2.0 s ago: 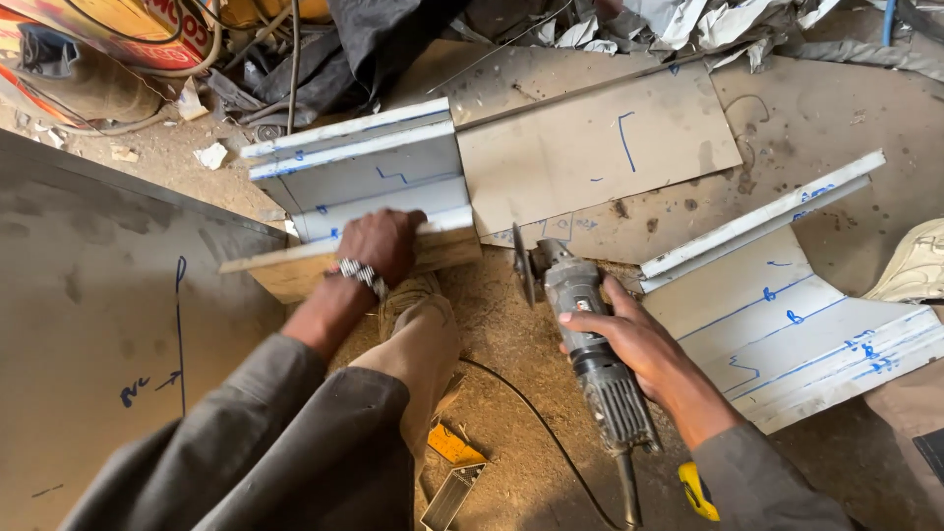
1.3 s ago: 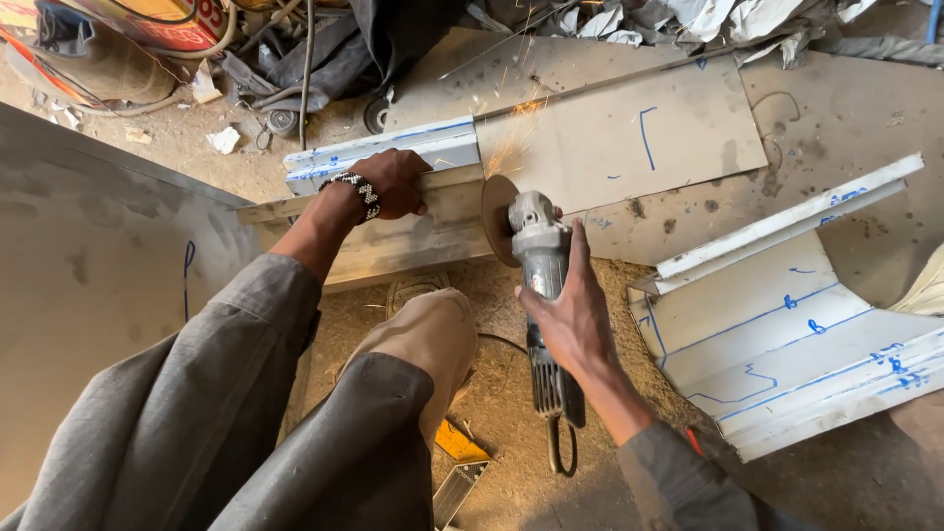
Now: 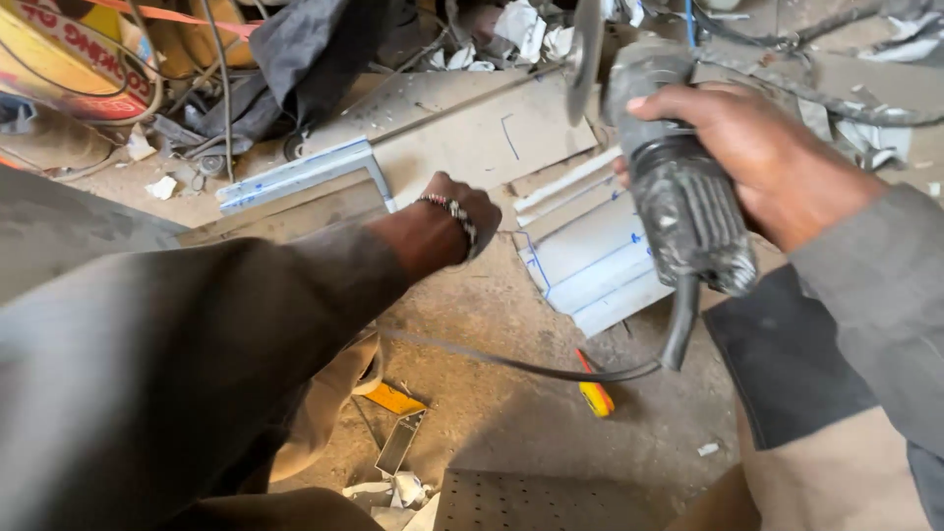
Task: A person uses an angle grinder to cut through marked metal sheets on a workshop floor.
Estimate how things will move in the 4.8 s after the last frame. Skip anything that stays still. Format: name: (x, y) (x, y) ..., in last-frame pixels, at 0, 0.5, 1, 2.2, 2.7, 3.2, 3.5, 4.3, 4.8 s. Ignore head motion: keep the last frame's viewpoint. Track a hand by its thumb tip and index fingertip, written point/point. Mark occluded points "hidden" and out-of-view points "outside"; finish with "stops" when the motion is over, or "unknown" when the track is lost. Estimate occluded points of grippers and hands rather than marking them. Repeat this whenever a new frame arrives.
grey angle grinder: (667, 155) (718, 197) (663, 207) (558, 222) (541, 210) (537, 200) (533, 212) (544, 187) (542, 197)
white metal channel with blue writing: (602, 254) (555, 235) (392, 112) (391, 150) stops
left hand: (468, 231)/(468, 232) (525, 186)/(505, 190) (384, 165)/(374, 187) (382, 203)/(339, 214) stops
right hand: (633, 107)/(627, 110) (704, 145)/(699, 140) (636, 167)/(642, 134) (544, 211)/(582, 155) (528, 217)/(567, 136) (525, 210)/(554, 123) (523, 227)/(538, 138) (535, 205)/(561, 118) (535, 216)/(557, 127)

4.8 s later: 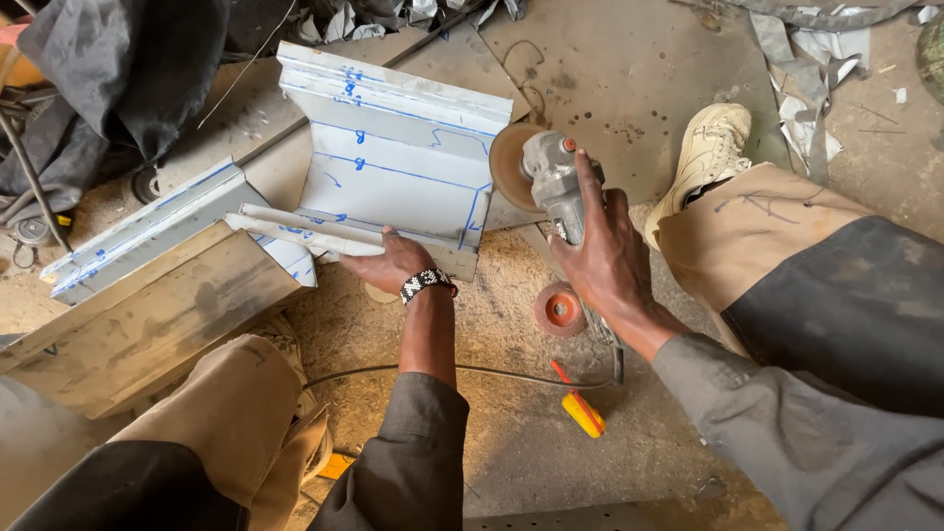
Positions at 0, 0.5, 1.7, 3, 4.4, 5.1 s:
grey angle grinder: (571, 224) (564, 217) (572, 252) (563, 216) (535, 196) (552, 226)
white metal channel with blue writing: (391, 168) (391, 167) (393, 166) (404, 150) (356, 180) (352, 190)
left hand: (390, 237)/(340, 255) (389, 234)/(337, 252) (395, 231)/(347, 243) (451, 174)/(379, 125) (400, 122)/(329, 129) (396, 131)/(338, 138)
right hand: (563, 244)/(583, 147) (556, 237)/(573, 137) (554, 256)/(595, 175) (543, 218)/(597, 156) (513, 210)/(551, 125) (535, 237)/(548, 154)

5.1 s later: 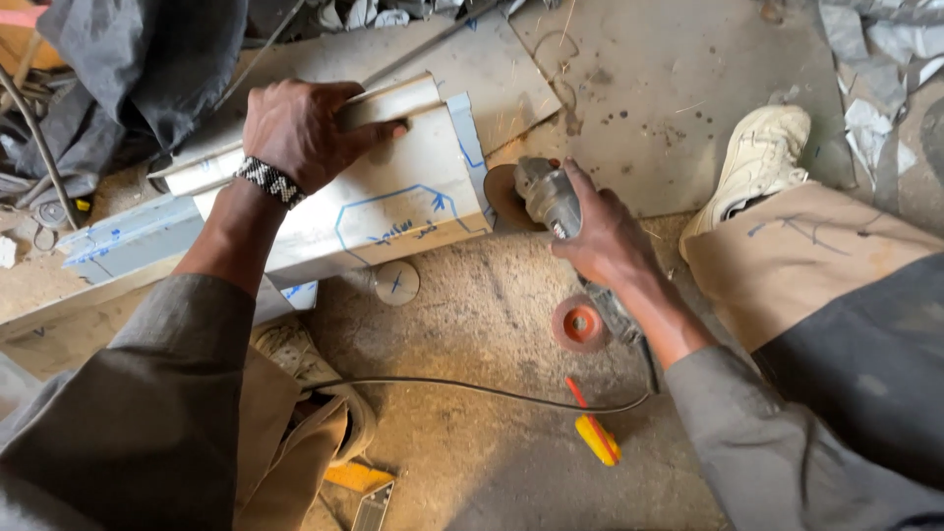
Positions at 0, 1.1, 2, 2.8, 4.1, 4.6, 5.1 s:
grey angle grinder: (572, 239) (572, 252) (564, 228) (548, 236) (559, 242) (545, 241) (555, 243)
white metal channel with blue writing: (354, 192) (355, 198) (377, 167) (378, 168) (367, 171) (366, 169) (360, 162)
left hand: (404, 129)/(341, 134) (397, 161)/(369, 142) (400, 264)/(407, 256) (399, 261)/(408, 248) (395, 259)/(404, 258) (394, 257)/(404, 253) (374, 249)/(386, 249)
right hand: (552, 251)/(573, 159) (551, 261)/(553, 174) (553, 238)/(568, 149) (545, 254)/(544, 173) stops

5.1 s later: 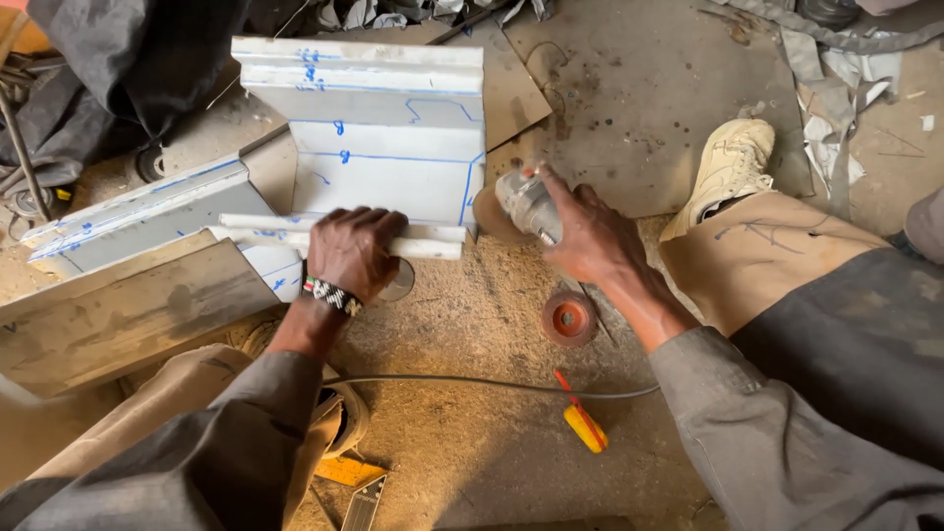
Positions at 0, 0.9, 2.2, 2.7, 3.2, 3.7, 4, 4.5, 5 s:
grey angle grinder: (558, 233) (558, 231) (570, 254) (579, 232) (557, 242) (585, 248) (594, 242) (573, 225) (556, 226)
white metal channel with blue writing: (372, 153) (378, 143) (381, 143) (381, 137) (383, 140) (381, 153) (361, 182) stops
left hand: (382, 239)/(394, 239) (375, 206)/(387, 186) (376, 210)/(386, 197) (374, 214)/(386, 200) (377, 220)/(388, 204) (391, 255)/(407, 242) (412, 273)/(428, 239) stops
right hand: (560, 252)/(545, 164) (561, 248)/(542, 176) (567, 271)/(546, 184) (577, 248)/(567, 159) (565, 261)/(539, 178) (590, 267)/(571, 178) (586, 251)/(583, 167) (563, 240)/(552, 159) (540, 240)/(531, 161)

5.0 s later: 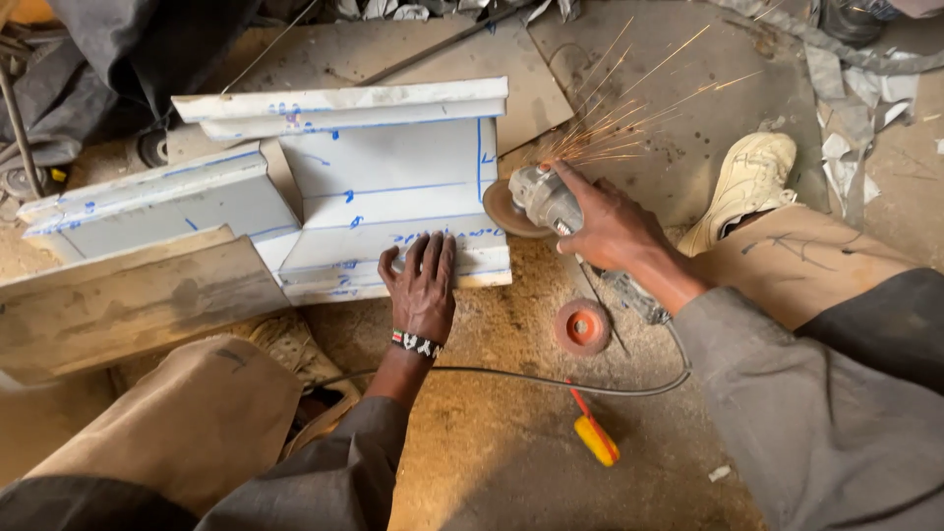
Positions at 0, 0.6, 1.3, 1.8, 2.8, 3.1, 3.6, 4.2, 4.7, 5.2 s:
grey angle grinder: (581, 233) (605, 248) (615, 254) (580, 246) (587, 257) (596, 257) (601, 278) (611, 295) (634, 297) (608, 293)
left hand: (427, 278)/(450, 239) (431, 304)/(455, 251) (430, 278)/(421, 276) (437, 280)/(427, 268) (430, 271)/(416, 268) (428, 272)/(412, 272) (427, 263)/(414, 264) (427, 260)/(416, 262) (428, 264)/(425, 265) (423, 251)/(424, 249)
right hand: (565, 247)/(558, 164) (589, 268)/(581, 182) (589, 264)/(596, 179) (566, 253)/(572, 167) (565, 271)/(567, 186) (570, 268)/(568, 183) (581, 284)/(572, 199) (594, 306)/(581, 215) (608, 311)/(607, 218) (582, 299)/(593, 212)

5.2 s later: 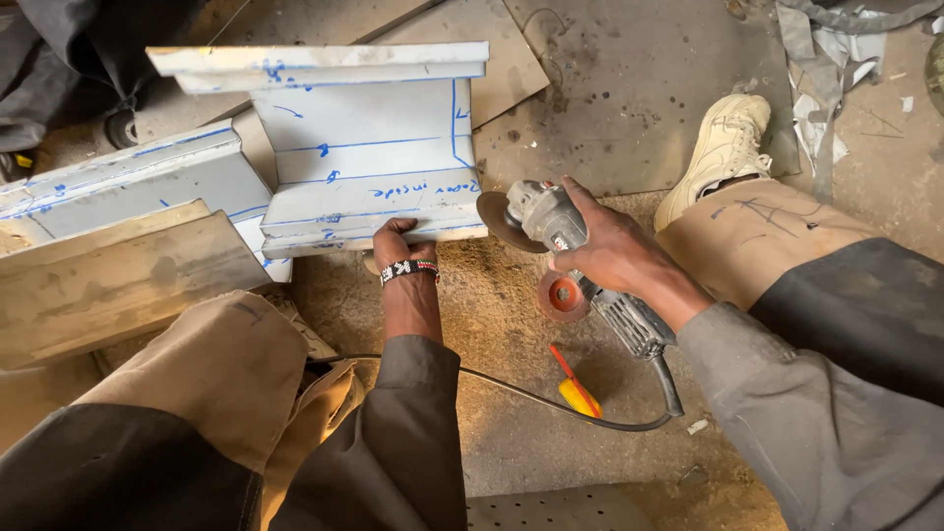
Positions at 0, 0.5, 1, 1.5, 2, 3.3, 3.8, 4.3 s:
grey angle grinder: (584, 258) (596, 256) (594, 260) (590, 256) (591, 243) (594, 259) (597, 265) (616, 268)
white metal channel with blue writing: (357, 148) (352, 143) (354, 145) (353, 142) (354, 142) (352, 146) (355, 153) (349, 112)
left hand: (405, 230)/(406, 228) (402, 223)/(402, 225) (402, 223)/(400, 228) (406, 220)/(402, 227) (406, 221)/(407, 221) (403, 226)/(400, 232) (398, 239)/(391, 245) (402, 211)/(407, 201)
right hand: (559, 265)/(568, 181) (576, 266)/(572, 179) (574, 269)/(561, 184) (568, 263)/(553, 178) (572, 253)/(563, 167) (572, 268)/(562, 184) (577, 278)/(564, 195) (591, 266)/(615, 195)

